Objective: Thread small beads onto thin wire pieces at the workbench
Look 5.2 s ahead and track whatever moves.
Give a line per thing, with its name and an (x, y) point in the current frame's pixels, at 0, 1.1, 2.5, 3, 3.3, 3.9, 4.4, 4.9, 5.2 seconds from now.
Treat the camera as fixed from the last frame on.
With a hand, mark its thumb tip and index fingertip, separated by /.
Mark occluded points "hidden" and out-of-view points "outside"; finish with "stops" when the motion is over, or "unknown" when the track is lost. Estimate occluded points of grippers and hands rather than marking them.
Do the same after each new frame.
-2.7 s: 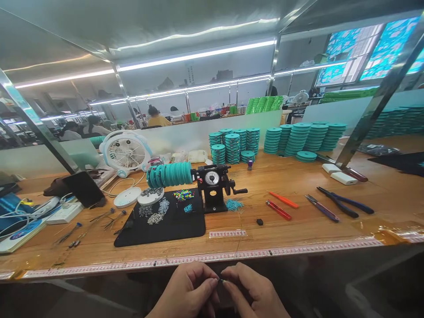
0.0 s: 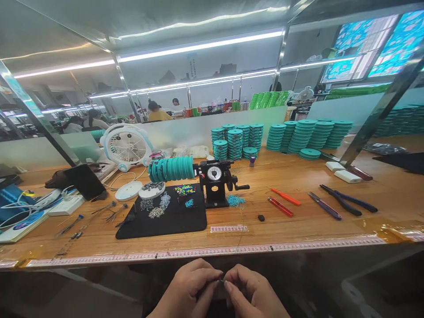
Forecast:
thin wire with small beads: (221, 281) (221, 283) (221, 279) (215, 281) (215, 280) (219, 291) (221, 295) stops
left hand: (216, 281)/(226, 280) (218, 282)/(214, 293) (221, 280)/(215, 290) (214, 277)/(207, 286) (212, 279)/(209, 290) (209, 287)/(217, 299) (213, 289)/(213, 302) (214, 294)/(213, 308) (214, 297)/(213, 310)
right hand: (223, 282)/(228, 295) (225, 285)/(225, 294) (226, 276)/(226, 292) (231, 270)/(226, 280) (231, 270)/(223, 282) (221, 288)/(225, 299) (224, 295)/(225, 300) (224, 298)/(226, 303) (225, 304)/(227, 306)

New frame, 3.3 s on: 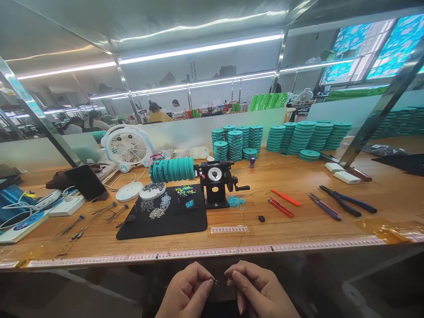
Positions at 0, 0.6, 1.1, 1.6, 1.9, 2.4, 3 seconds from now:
thin wire with small beads: (216, 281) (220, 291) (222, 295) stops
left hand: (213, 280)/(210, 291) (210, 288)/(218, 300) (215, 290)/(215, 303) (215, 295)/(214, 309) (215, 297)/(214, 311) (216, 298)/(215, 313) (221, 294)/(215, 308)
right hand: (232, 270)/(224, 283) (222, 288)/(226, 299) (225, 295)/(226, 300) (225, 298)/(228, 303) (227, 304)/(229, 307) (227, 304)/(229, 308) (226, 299)/(228, 302)

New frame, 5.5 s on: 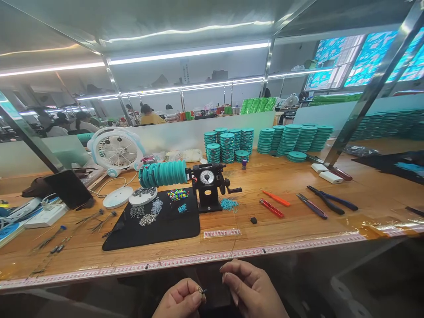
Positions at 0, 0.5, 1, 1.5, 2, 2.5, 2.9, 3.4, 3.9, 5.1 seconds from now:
right hand: (224, 272)/(220, 275) (215, 275)/(221, 284) (220, 273)/(226, 284) (230, 260)/(228, 262) (224, 273)/(228, 285) (230, 270)/(231, 282) (229, 263)/(232, 278) (228, 265)/(226, 246) (227, 264)/(227, 275) (228, 265)/(232, 278)

